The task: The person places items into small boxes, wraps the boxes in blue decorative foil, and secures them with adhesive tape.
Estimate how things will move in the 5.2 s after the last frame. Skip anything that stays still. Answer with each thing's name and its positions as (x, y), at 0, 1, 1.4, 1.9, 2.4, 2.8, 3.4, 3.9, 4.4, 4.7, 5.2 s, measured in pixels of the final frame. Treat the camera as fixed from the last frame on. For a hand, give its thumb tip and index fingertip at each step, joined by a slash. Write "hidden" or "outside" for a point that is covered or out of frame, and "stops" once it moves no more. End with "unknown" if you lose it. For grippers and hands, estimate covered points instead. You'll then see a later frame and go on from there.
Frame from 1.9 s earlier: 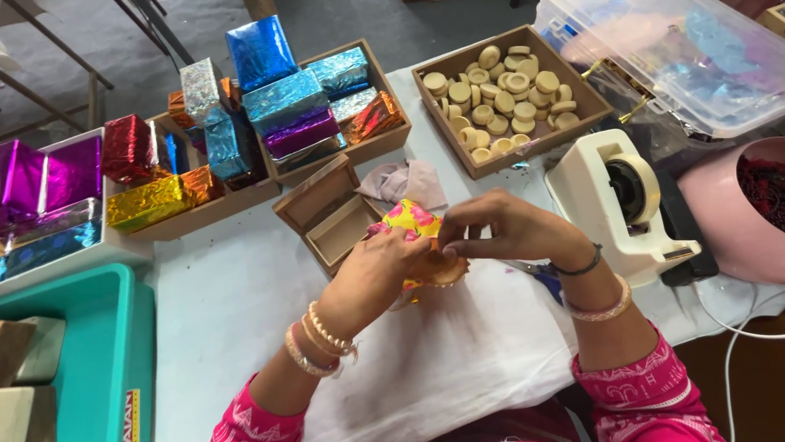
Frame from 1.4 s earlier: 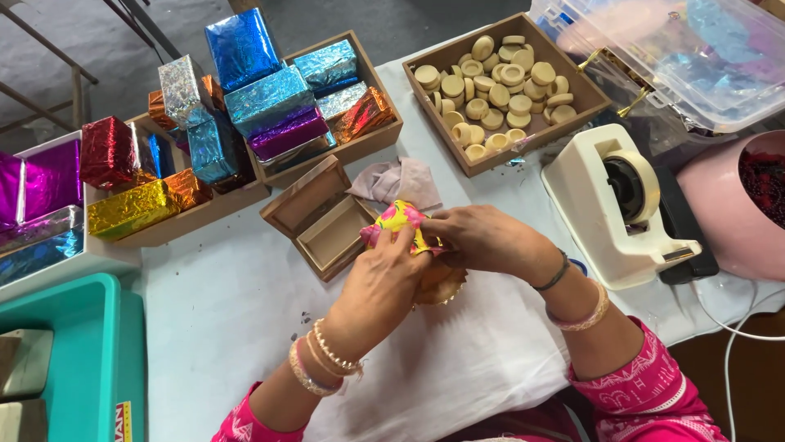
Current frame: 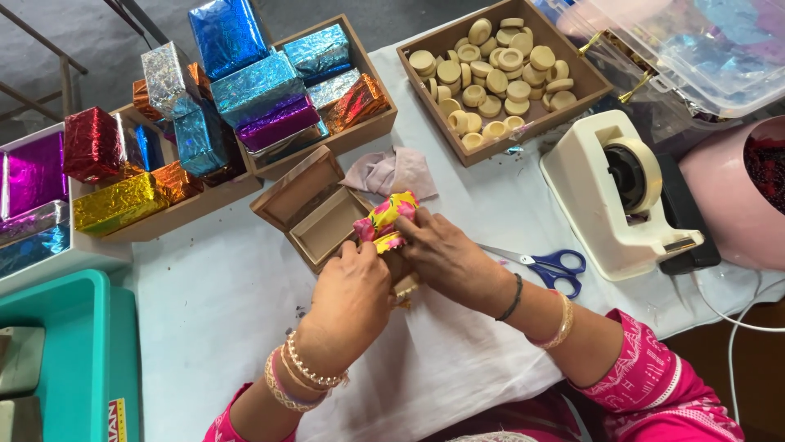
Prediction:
yellow and pink floral fabric pouch: (392, 233) (392, 235) (389, 221) (392, 221) (393, 221) (398, 223) (395, 219) (399, 217) (396, 218) (402, 218) (405, 212)
left hand: (387, 299)/(365, 283) (383, 309)/(377, 288) (387, 297)/(381, 266) (394, 303)/(386, 270) (394, 300)/(383, 272) (392, 297)/(378, 273) (395, 281)/(391, 259) (401, 274)/(384, 260) (407, 291)/(380, 272) (395, 279)/(378, 258) (404, 287)/(393, 248)
right hand: (419, 259)/(410, 243) (414, 253)/(396, 238) (415, 234)/(397, 213) (417, 241)/(417, 228) (423, 243)/(421, 232) (440, 232)/(410, 228) (423, 226)/(398, 207) (437, 224)/(433, 224) (420, 236)/(409, 227) (433, 228)/(422, 217) (418, 233)/(430, 218)

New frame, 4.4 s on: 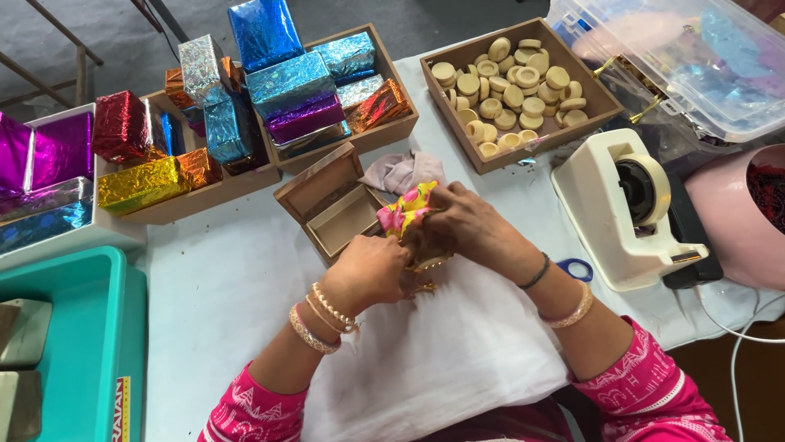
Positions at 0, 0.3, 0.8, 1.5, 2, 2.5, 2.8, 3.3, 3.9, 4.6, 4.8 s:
yellow and pink floral fabric pouch: (413, 219) (419, 219) (422, 214) (423, 208) (425, 200) (429, 197) (427, 197) (426, 202) (431, 209) (432, 223) (438, 227)
left hand: (419, 290)/(393, 270) (407, 278)/(392, 257) (415, 286)/(407, 248) (419, 279)/(412, 237) (425, 272)/(416, 216) (422, 259)/(420, 223) (435, 253)/(441, 229) (456, 242)/(451, 219) (412, 215)/(419, 224) (429, 236)/(426, 225) (425, 249)/(425, 244)
right hand: (435, 238)/(426, 229) (448, 230)/(439, 219) (433, 235)/(445, 221) (437, 227)/(440, 206) (441, 214)/(450, 194) (449, 203)/(460, 192) (445, 202)/(456, 189) (439, 220)/(430, 214) (446, 194)/(439, 171) (440, 195)/(441, 186) (442, 192)/(445, 187)

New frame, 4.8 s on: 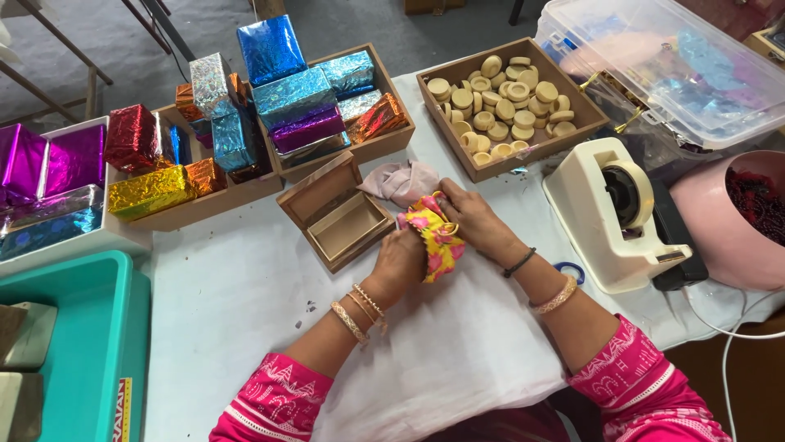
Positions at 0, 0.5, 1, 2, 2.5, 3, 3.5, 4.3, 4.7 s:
yellow and pink floral fabric pouch: (433, 235) (420, 219) (399, 206) (407, 213) (404, 213) (413, 215) (430, 246) (428, 237) (426, 238)
left hand: (421, 257)/(421, 251) (436, 234)/(439, 207) (387, 213)/(400, 190) (406, 217)/(415, 207) (408, 226)/(414, 210) (418, 237)/(414, 231) (420, 280)/(420, 259) (407, 301)/(412, 267) (413, 316)/(419, 272)
right hand: (437, 199)/(439, 195) (449, 177)/(436, 183) (433, 210)/(422, 191) (434, 201)/(428, 186) (445, 184)/(449, 180) (427, 219)/(437, 203) (425, 246)/(419, 241) (447, 226)/(450, 224) (441, 236)/(432, 222)

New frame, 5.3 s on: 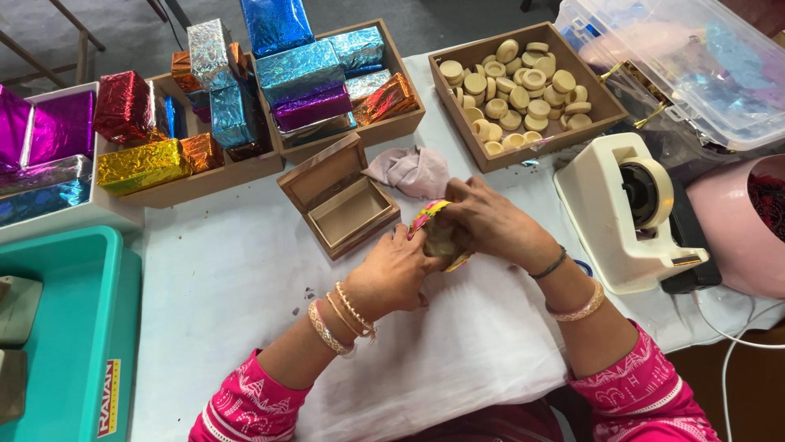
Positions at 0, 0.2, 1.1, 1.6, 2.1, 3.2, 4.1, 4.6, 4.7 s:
yellow and pink floral fabric pouch: (439, 235) (439, 235) (447, 231) (453, 235) (448, 225) (427, 199) (417, 199) (418, 207) (419, 208)
left hand: (421, 303)/(443, 264) (419, 304)/(442, 263) (432, 310)/(448, 267) (446, 228)/(442, 215) (430, 232)/(435, 205) (431, 199)/(416, 196) (409, 197)/(404, 180) (411, 203)/(396, 173) (409, 204)/(406, 188)
right hand: (458, 245)/(439, 220) (454, 241)/(442, 224) (458, 220)/(448, 212) (454, 224)/(443, 215) (457, 218)/(455, 209) (437, 213)/(434, 191) (441, 209)/(440, 190) (439, 212)/(439, 187) (437, 209)/(436, 184)

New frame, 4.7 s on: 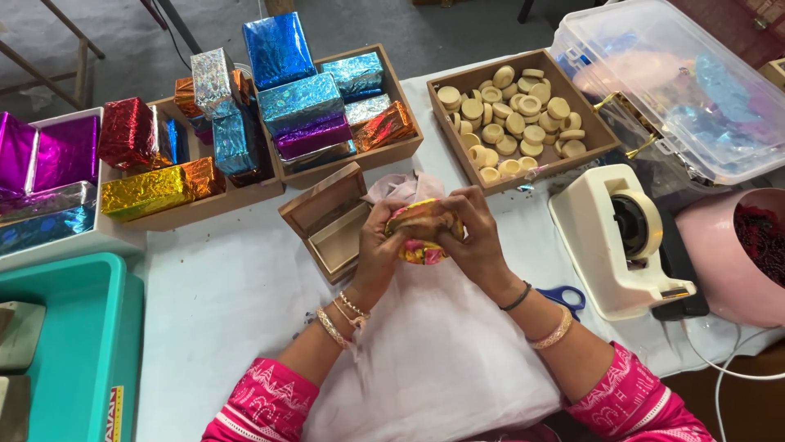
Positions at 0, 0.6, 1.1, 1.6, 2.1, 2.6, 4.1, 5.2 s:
left hand: (413, 226)/(411, 210) (420, 224)/(420, 206) (422, 222)/(419, 198) (420, 223)/(412, 201) (440, 231)/(425, 198) (423, 231)/(420, 198) (432, 226)/(433, 207) (423, 220)/(428, 205)
right hand: (442, 232)/(441, 208) (457, 204)/(449, 195) (453, 211)/(443, 201) (452, 211)/(452, 198) (455, 202)/(451, 196) (452, 217)/(461, 191) (456, 206)/(469, 178) (449, 213)/(451, 197)

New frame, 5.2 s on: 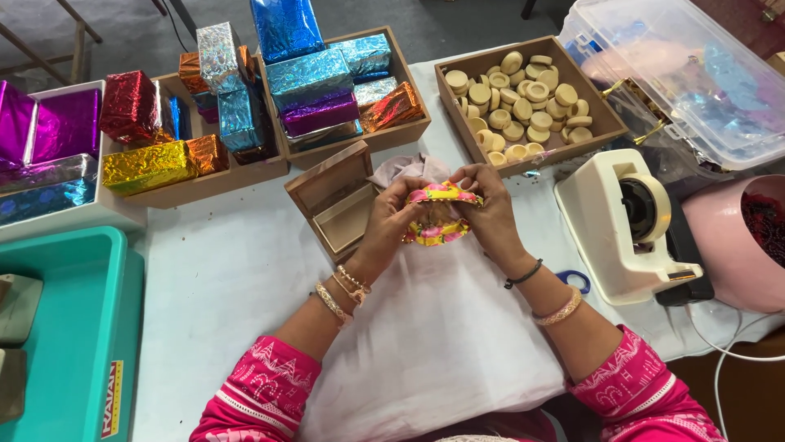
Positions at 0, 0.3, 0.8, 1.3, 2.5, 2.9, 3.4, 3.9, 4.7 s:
yellow and pink floral fabric pouch: (439, 214) (438, 211) (437, 212) (442, 215) (434, 197) (442, 188) (447, 186) (446, 186) (438, 185)
left hand: (425, 203)/(431, 189) (424, 199)/(429, 185) (418, 204)/(425, 185) (424, 215)/(432, 190) (418, 193)/(414, 178) (432, 206)/(420, 176) (439, 219)/(425, 170) (437, 212)/(422, 170) (414, 186)/(411, 173)
right hand: (451, 198)/(454, 182) (440, 213)/(438, 188) (437, 211)/(440, 193) (447, 211)/(446, 195) (440, 212)/(447, 188) (457, 190)/(459, 168) (463, 190)/(465, 161) (457, 188)/(466, 159) (464, 193)/(477, 148)

